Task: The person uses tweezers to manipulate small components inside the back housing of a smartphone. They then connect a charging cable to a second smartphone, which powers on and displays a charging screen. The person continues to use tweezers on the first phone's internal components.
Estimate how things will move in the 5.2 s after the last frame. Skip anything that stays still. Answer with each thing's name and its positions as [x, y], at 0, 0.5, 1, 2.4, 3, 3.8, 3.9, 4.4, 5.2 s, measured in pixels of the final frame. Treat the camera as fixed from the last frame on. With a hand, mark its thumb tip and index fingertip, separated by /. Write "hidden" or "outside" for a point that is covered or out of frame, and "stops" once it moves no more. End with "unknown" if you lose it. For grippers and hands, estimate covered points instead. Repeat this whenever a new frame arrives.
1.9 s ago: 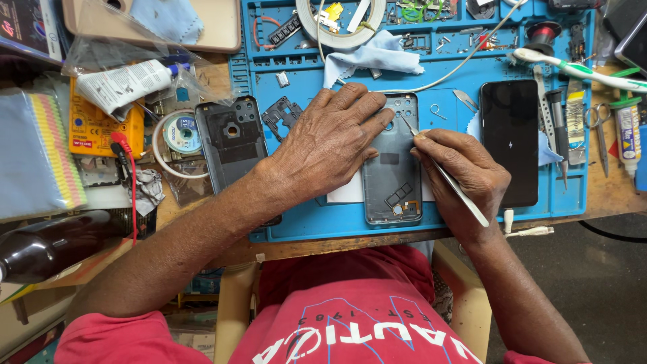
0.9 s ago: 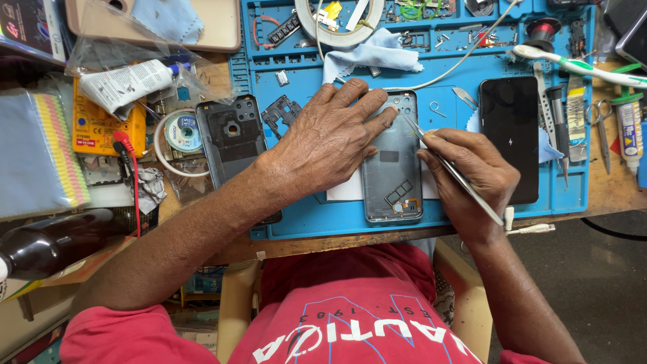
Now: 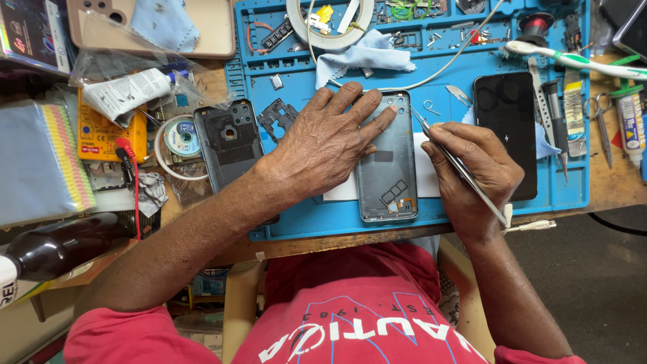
metal tweezers: [460, 170] [487, 191] [529, 227] outside outside outside outside outside outside
dark grey phone back cover: [234, 159] [234, 159] [234, 159] [234, 159] outside outside outside outside [58, 358]
light blue phone back housing: [387, 158] [403, 175] [379, 154] stops
left hand: [370, 153]/[389, 109] [386, 173]/[405, 122] [386, 156]/[402, 119] outside outside outside outside outside/[12, 351] outside/[12, 318]
right hand: [423, 147]/[434, 131] [447, 165]/[460, 151] [489, 196]/[507, 186] outside outside outside outside outside outside

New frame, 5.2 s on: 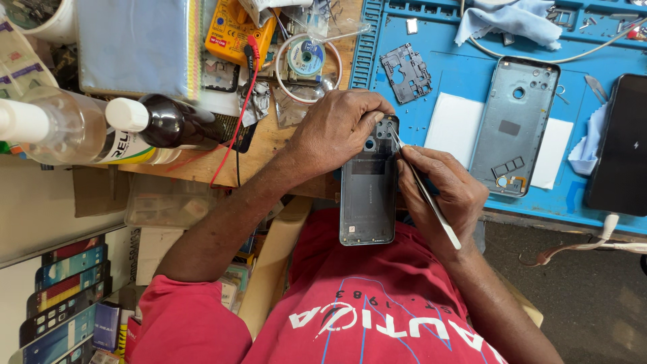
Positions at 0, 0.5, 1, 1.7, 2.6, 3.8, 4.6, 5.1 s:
metal tweezers: [426, 189] [401, 173] [434, 157] [449, 156] [445, 137] outside outside outside
dark grey phone back cover: [368, 182] [361, 174] [374, 166] [380, 167] [376, 161] [333, 79] stops
light blue phone back housing: [515, 126] [515, 126] [515, 126] [515, 126] [515, 126] outside outside outside
left hand: [383, 115]/[390, 113] [376, 102]/[383, 101] [398, 90]/[405, 89] [407, 84]/[414, 83] [395, 70]/[403, 70] outside outside outside
right hand: [401, 165]/[407, 148] [389, 150]/[396, 133] [414, 134]/[423, 117] [428, 126]/[438, 108] [424, 113]/[431, 97] outside outside outside

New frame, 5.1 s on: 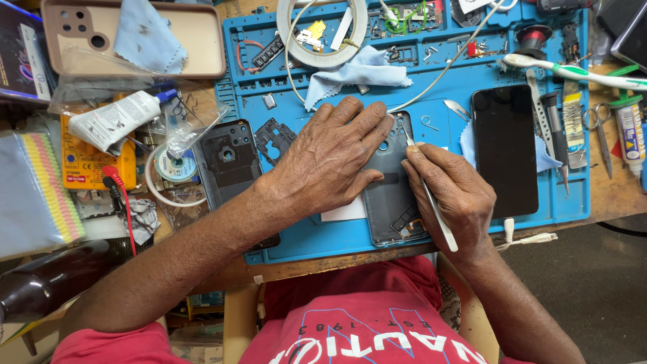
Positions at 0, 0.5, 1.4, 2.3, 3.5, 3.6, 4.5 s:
metal tweezers: [430, 192] [432, 193] [430, 190] [476, 205] [471, 184] [479, 189] [539, 255]
light blue phone back housing: [394, 179] [399, 181] [396, 180] [419, 172] [419, 171] [422, 170] [413, 203]
left hand: [377, 184]/[385, 119] [384, 184]/[394, 120] [381, 182]/[396, 122] [425, 170]/[455, 105] [449, 170]/[485, 96] [459, 168]/[498, 93] [507, 271]/[537, 207]
right hand: [406, 167]/[409, 150] [413, 168]/[415, 151] [408, 168]/[411, 151] [498, 172]/[515, 156] [523, 145]/[535, 128] [541, 153]/[553, 137] outside

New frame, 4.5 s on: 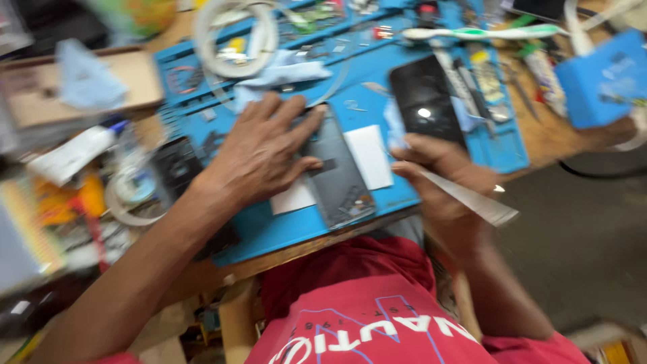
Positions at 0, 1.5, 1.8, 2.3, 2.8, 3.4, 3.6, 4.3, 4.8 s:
metal tweezers: [460, 192] [396, 109] stops
light blue phone back housing: [335, 167] [459, 273] stops
black smartphone with open back: [428, 106] [450, 108] [411, 133] [371, 200] [360, 201] [423, 154] [412, 157] [409, 139] [416, 136]
white multi-head charging cable: hidden [523, 340] outside outside outside outside outside outside outside
left hand: [321, 167]/[323, 109] [498, 328]/[478, 262] outside outside outside outside outside outside outside
right hand: [403, 159]/[411, 137] [540, 301]/[573, 257] outside outside outside outside outside outside outside

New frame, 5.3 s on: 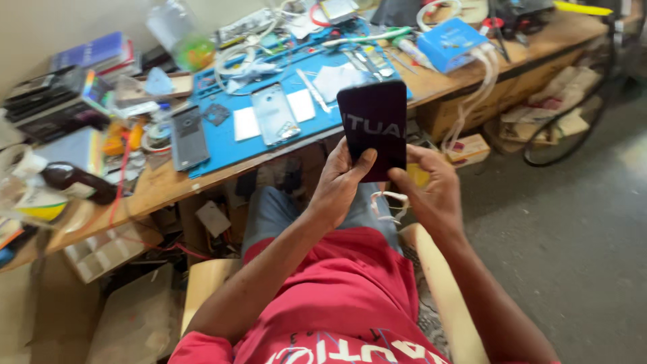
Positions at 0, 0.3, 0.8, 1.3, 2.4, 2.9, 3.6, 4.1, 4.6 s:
black smartphone with open back: [374, 130] [372, 147] [407, 165] [399, 165] [383, 180] [400, 177] [385, 140] [373, 131] [356, 127]
white multi-head charging cable: [384, 196] [389, 196] [417, 195] [401, 105] [381, 119] [386, 162] [390, 206] [390, 194] [380, 223]
left hand: [375, 150]/[378, 135] [367, 148]/[362, 136] [400, 166]/[400, 153] [386, 185]/[390, 180] [372, 198]/[370, 188] [381, 182]/[378, 164] [377, 166]/[377, 151] [371, 162]/[372, 150] [328, 129]/[374, 112]
right hand: [392, 168]/[398, 152] [384, 173]/[385, 164] [413, 174]/[420, 163] [410, 174]/[424, 167] [392, 197]/[402, 193] [399, 177]/[411, 173] [389, 179]/[401, 176] [388, 171]/[392, 157] [363, 187]/[368, 154]

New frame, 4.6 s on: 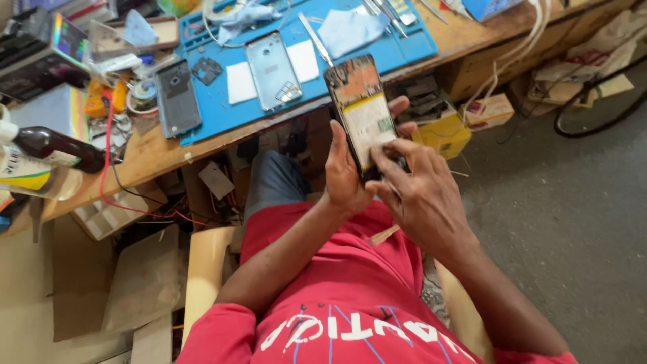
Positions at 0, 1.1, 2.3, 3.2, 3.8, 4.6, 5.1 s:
black smartphone with open back: [363, 116] [370, 141] [380, 164] [368, 147] [360, 131] [351, 138] [353, 132]
white multi-head charging cable: [385, 234] [389, 225] [392, 237] [401, 220] [404, 228] [389, 200] [385, 204]
left hand: [329, 120]/[387, 96] [361, 140]/[363, 130] [373, 129]/[374, 125] [360, 102]/[364, 102] [354, 136]/[378, 118] [346, 121]/[338, 106] [336, 116]/[336, 100]
right hand: [368, 190]/[376, 150] [383, 154]/[383, 144] [389, 149]/[388, 145] [372, 167]/[376, 142] [364, 172]/[379, 135] [375, 162]/[378, 143] [381, 158]/[381, 144]

